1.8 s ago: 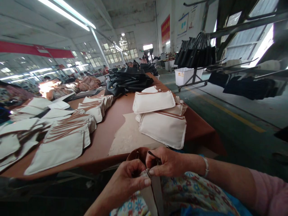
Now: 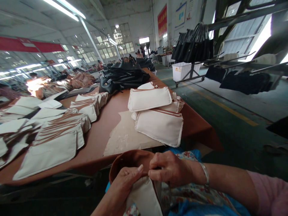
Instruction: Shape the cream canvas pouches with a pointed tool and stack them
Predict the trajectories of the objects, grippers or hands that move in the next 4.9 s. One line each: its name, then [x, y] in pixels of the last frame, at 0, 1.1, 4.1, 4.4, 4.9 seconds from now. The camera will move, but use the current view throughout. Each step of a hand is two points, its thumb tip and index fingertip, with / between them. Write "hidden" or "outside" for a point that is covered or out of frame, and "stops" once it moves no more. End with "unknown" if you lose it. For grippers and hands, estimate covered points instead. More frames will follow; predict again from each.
thin dark pointed tool: hidden [156, 155] [148, 111] [143, 144] [141, 144]
cream pouch with brown lining: [143, 188] [144, 185] hidden [143, 85] [143, 85]
cream pouch with brown lining: [159, 127] [159, 127] [134, 169] [135, 189] [137, 184]
left hand: [145, 168]/[146, 185] [133, 164]/[141, 185] [126, 175]/[127, 183] [128, 185]/[128, 193] [121, 176]/[127, 177]
right hand: [156, 181]/[154, 182] [150, 174]/[154, 176] [153, 118]/[147, 116] [148, 169]/[130, 163] [141, 168]/[141, 160]

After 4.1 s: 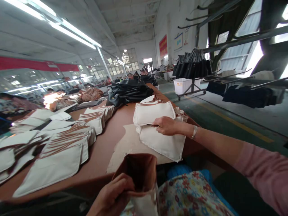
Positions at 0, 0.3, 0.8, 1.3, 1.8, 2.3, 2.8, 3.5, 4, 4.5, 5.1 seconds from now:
thin dark pointed tool: [153, 125] [150, 160] [147, 159] [149, 165] [152, 165] [153, 165] [157, 162] [162, 188] [164, 188] [167, 180] [162, 161]
cream pouch with brown lining: [142, 186] outside [142, 211] outside [151, 212] [157, 211] [155, 207] [163, 203] [168, 202] [173, 199] [171, 196]
left hand: [134, 193]/[134, 203] [136, 205]/[136, 215] [128, 196]/[134, 196] [148, 194]/[144, 197] [150, 190]/[147, 200] [153, 187]/[150, 197] [154, 190]/[149, 196] [157, 188]/[155, 195] [159, 189]/[157, 194] [166, 185]/[162, 194] [159, 183]/[157, 192]
right hand: [159, 132]/[153, 131] [156, 188]/[138, 180] [149, 186]/[148, 178] [148, 198]/[147, 188] [150, 196]/[150, 188] [154, 192]/[154, 188] [160, 176]/[158, 179] [173, 199]/[177, 204] [173, 202]/[178, 212] [173, 191]/[182, 206] [165, 181]/[159, 177]

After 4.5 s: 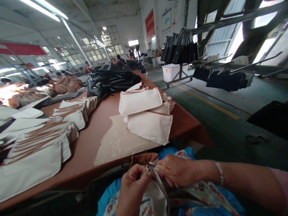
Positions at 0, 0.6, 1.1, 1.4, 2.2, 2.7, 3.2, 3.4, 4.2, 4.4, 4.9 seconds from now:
thin dark pointed tool: [153, 166] [148, 149] [145, 152] [147, 151] [149, 151] [150, 150] [151, 153] [151, 154] [151, 160] [153, 157] [153, 150]
cream pouch with brown lining: [155, 188] [150, 187] [150, 187] [152, 187] [152, 189] [149, 187] [144, 191] [145, 192] [148, 189] stops
left hand: [152, 171]/[149, 179] [145, 170]/[143, 179] [143, 169]/[142, 178] [144, 167]/[143, 178] [145, 171]/[143, 170] [146, 169]/[147, 179] [140, 169]/[141, 180] [147, 172]/[142, 184] [147, 174]/[140, 188] [140, 173]/[137, 187] [139, 181]/[130, 193]
right hand: [159, 174]/[166, 186] [151, 167]/[145, 164] [147, 170]/[148, 168] [146, 173]/[148, 170] [150, 172]/[149, 171] [149, 170]/[147, 169] [150, 175]/[149, 180] [154, 177]/[152, 182] [146, 177]/[154, 176] [147, 177]/[154, 176] [145, 171]/[152, 172]

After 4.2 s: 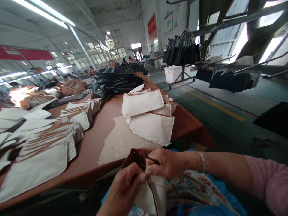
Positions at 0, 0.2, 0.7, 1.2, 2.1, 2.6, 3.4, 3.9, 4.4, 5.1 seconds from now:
thin dark pointed tool: [152, 160] [154, 157] [154, 150] [147, 152] [134, 155] [135, 160] [139, 154] [144, 158] [142, 153] hidden
cream pouch with brown lining: [149, 188] [150, 188] [148, 188] [126, 201] [133, 205] [133, 202] [138, 192] [139, 191] [137, 192] [134, 197]
left hand: [148, 173]/[142, 186] [141, 172]/[139, 185] [141, 179]/[132, 191] unknown
right hand: [148, 176]/[155, 175] [148, 176]/[155, 175] [146, 170]/[153, 172] [127, 181]/[116, 155] [134, 174]/[126, 169] [134, 197]/[135, 177] [139, 173]/[139, 172] [143, 172]/[141, 172] [141, 168]/[137, 167] [141, 179]/[139, 181]

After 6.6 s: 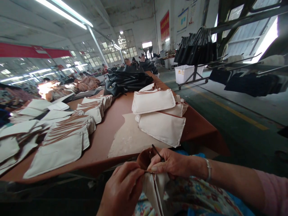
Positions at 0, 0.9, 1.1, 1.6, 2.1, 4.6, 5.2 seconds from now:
thin dark pointed tool: [158, 153] [158, 156] [158, 157] [158, 160] [158, 148] [153, 88] [155, 95]
cream pouch with brown lining: [154, 184] [155, 183] [153, 183] [152, 188] [148, 190] [147, 88] [147, 88]
left hand: [140, 177]/[146, 174] [142, 182]/[149, 179] [137, 169]/[142, 167] [152, 168]/[147, 179] [153, 175]/[145, 186] [161, 142]/[167, 134] [179, 123]/[180, 118]
right hand: [152, 172]/[149, 176] [157, 170]/[154, 174] [159, 170]/[157, 176] [156, 171]/[156, 173] [154, 164]/[154, 168] [151, 94]/[152, 95] [154, 102]/[153, 101]

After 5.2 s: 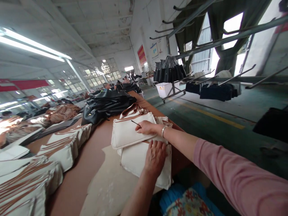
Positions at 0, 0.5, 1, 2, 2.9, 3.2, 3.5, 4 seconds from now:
thin dark pointed tool: [136, 124] [136, 125] [134, 141] outside outside outside outside outside
cream pouch with brown lining: [144, 162] [129, 214] outside outside outside outside outside outside
left hand: [167, 154]/[167, 147] outside outside outside outside outside outside outside

